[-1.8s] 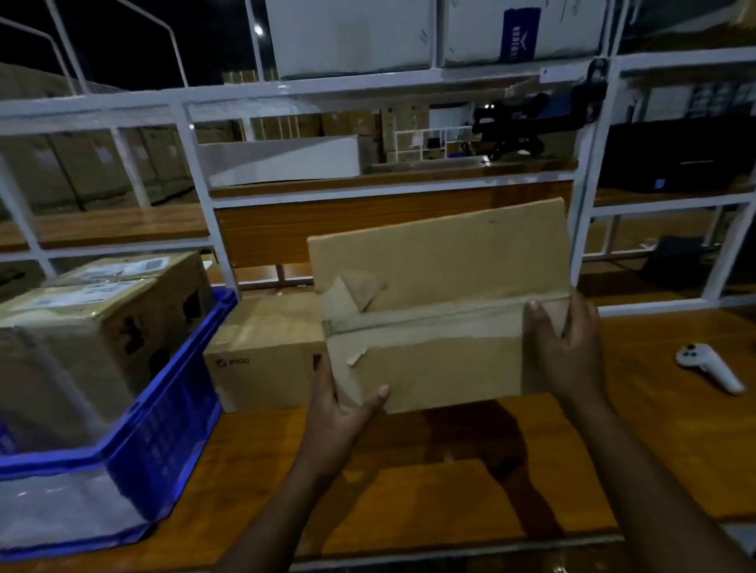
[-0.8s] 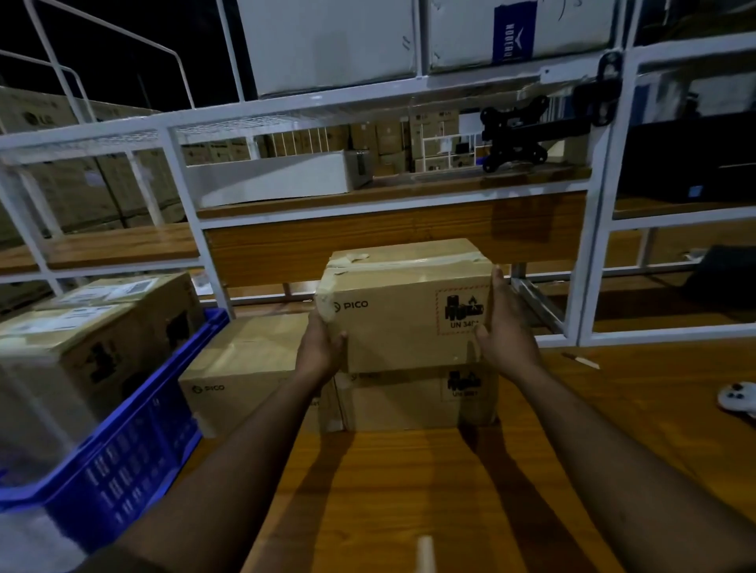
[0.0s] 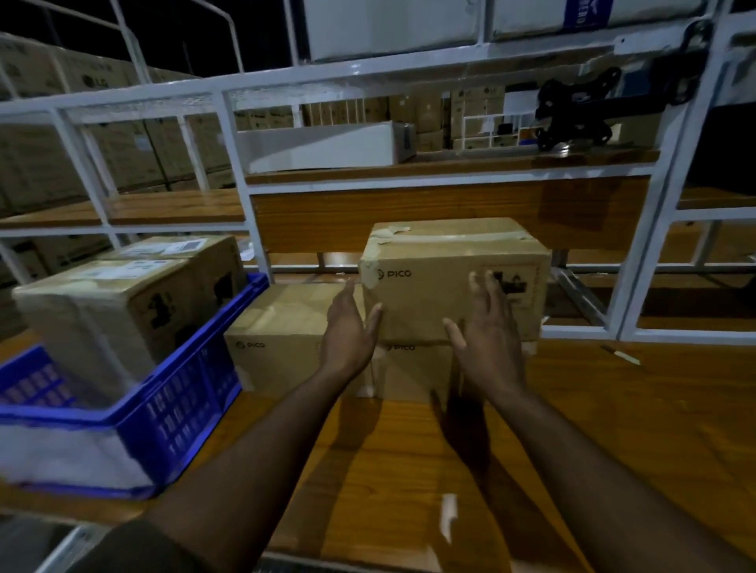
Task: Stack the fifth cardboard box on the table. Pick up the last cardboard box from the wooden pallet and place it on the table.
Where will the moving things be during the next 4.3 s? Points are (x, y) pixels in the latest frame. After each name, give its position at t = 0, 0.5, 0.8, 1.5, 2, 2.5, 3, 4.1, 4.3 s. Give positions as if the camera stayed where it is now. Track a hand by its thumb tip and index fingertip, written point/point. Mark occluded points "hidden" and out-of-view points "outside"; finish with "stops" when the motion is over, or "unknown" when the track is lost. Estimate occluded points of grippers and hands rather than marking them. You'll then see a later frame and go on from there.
left hand: (381, 303)/(350, 278) (246, 376)/(220, 346) (41, 480)/(30, 439) outside outside outside outside outside outside
right hand: (446, 317)/(478, 273) (286, 380)/(307, 332) (127, 460)/(156, 394) outside outside outside outside outside outside

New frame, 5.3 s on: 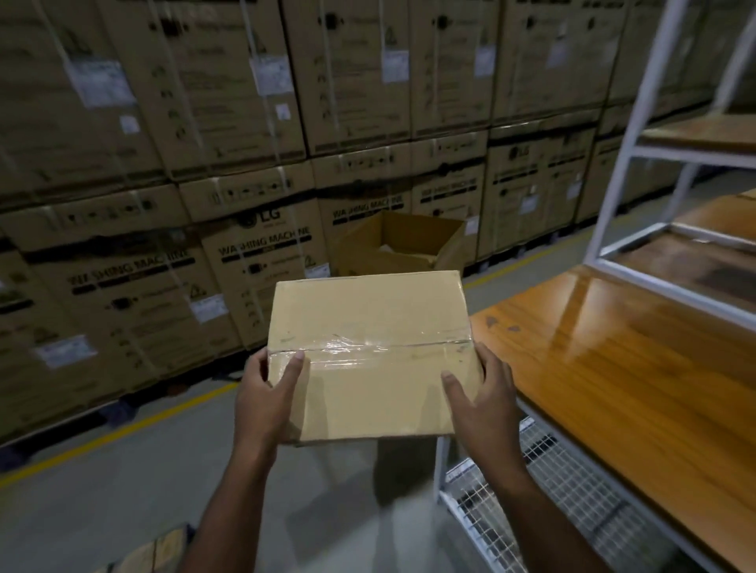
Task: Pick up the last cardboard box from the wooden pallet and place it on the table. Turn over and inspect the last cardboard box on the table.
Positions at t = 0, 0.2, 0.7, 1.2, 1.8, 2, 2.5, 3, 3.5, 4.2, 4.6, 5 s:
PICO cardboard box with clear tape: (372, 357) (432, 390) (620, 499) outside hidden hidden hidden hidden hidden hidden hidden hidden
left hand: (297, 355)/(280, 349) (340, 378)/(320, 369) (499, 436)/(462, 406) outside unknown
right hand: (446, 373)/(475, 342) (531, 425)/(571, 385) outside unknown

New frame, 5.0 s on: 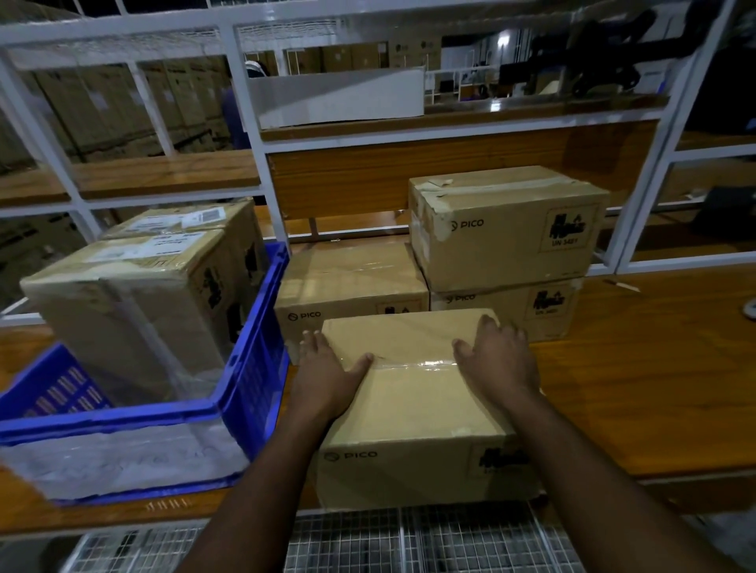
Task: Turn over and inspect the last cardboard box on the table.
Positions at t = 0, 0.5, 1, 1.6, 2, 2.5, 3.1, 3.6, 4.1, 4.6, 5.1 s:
PICO cardboard box with clear tape: (422, 405) (418, 391) (411, 379) (412, 375) (412, 375) (410, 376) (406, 364) (412, 405) (408, 388) stops
left hand: (368, 351)/(316, 326) (356, 351)/(304, 316) (343, 350)/(297, 317) (385, 330)/(365, 320) (386, 324)/(384, 297) (366, 317)/(341, 287) (339, 338)/(304, 323) (322, 364)/(299, 366) (392, 389)/(373, 363) (397, 362)/(386, 330) (364, 344)/(333, 318)
right hand: (456, 339)/(481, 326) (475, 333)/(530, 292) (486, 328)/(508, 324) (416, 316)/(431, 328) (394, 316)/(390, 313) (438, 300)/(445, 300) (461, 302)/(526, 248) (484, 351)/(513, 359) (432, 361)/(441, 354) (412, 344)/(407, 319) (433, 331)/(435, 320)

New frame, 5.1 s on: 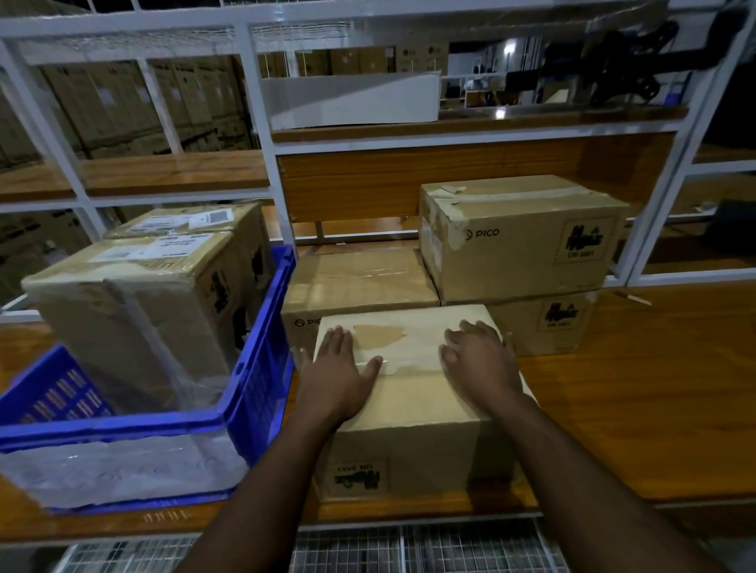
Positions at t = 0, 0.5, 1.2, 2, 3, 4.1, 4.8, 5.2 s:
PICO cardboard box with clear tape: (419, 399) (417, 400) (430, 411) (428, 406) (461, 381) (404, 378) (428, 372) (482, 347)
left hand: (375, 354)/(342, 325) (359, 351)/(320, 349) (304, 365)/(296, 366) (398, 361)/(395, 325) (353, 362)/(321, 345) (327, 320)/(334, 311) (285, 420)/(293, 416) (339, 399)/(353, 391)
right hand: (446, 343)/(447, 330) (465, 345)/(490, 322) (533, 352)/(557, 351) (409, 344)/(404, 330) (527, 294)/(560, 285) (390, 314)/(407, 299) (429, 304)/(444, 286) (568, 289)/(558, 291)

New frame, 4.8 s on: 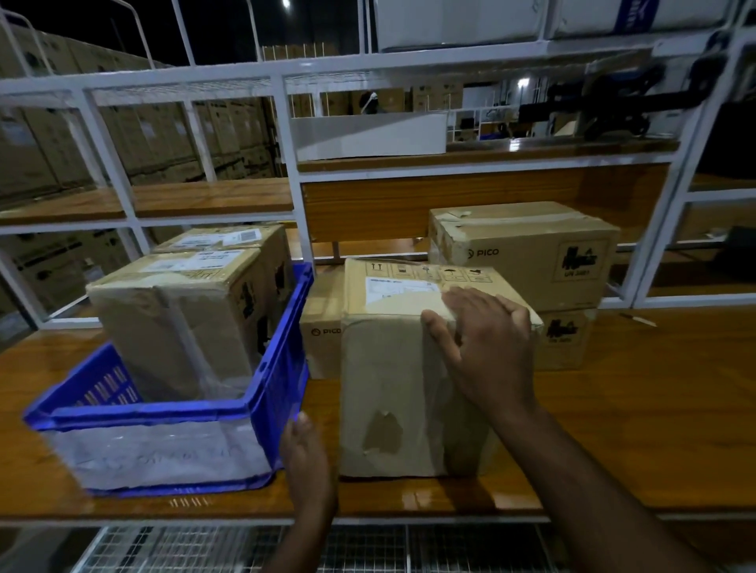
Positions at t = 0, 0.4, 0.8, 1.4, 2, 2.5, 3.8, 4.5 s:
PICO cardboard box with clear tape: (428, 367) (477, 350) (442, 375) (384, 388) (384, 385) (387, 383) (448, 312) (338, 301)
left hand: (301, 414)/(308, 413) (350, 395)/(363, 392) (380, 294)/(356, 264) (466, 350)/(465, 291) (373, 335)/(355, 322) (313, 315)/(318, 303) (327, 362)/(318, 327) (242, 350)/(210, 281)
right hand: (428, 308)/(443, 295) (545, 296)/(544, 301) (571, 350)/(539, 387) (494, 398)/(488, 431) (397, 322)/(397, 309) (385, 314)/(381, 309) (560, 312)/(556, 286) (427, 337)/(467, 271)

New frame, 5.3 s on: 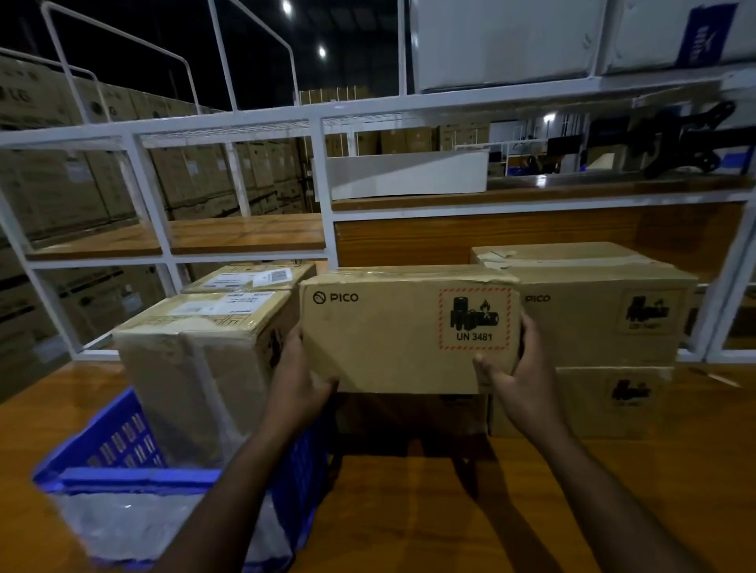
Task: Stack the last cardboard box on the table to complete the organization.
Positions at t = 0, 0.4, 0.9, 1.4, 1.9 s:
PICO cardboard box with clear tape: (410, 331) (410, 324) (410, 307) stops
left hand: (342, 375)/(318, 317) (360, 360)/(300, 310) (368, 339)/(339, 278) (367, 342)/(337, 282) (370, 365)/(343, 308)
right hand: (475, 356)/(514, 309) (471, 357)/(509, 323) (459, 344)/(495, 302) (454, 351)/(492, 309) (429, 347)/(463, 309)

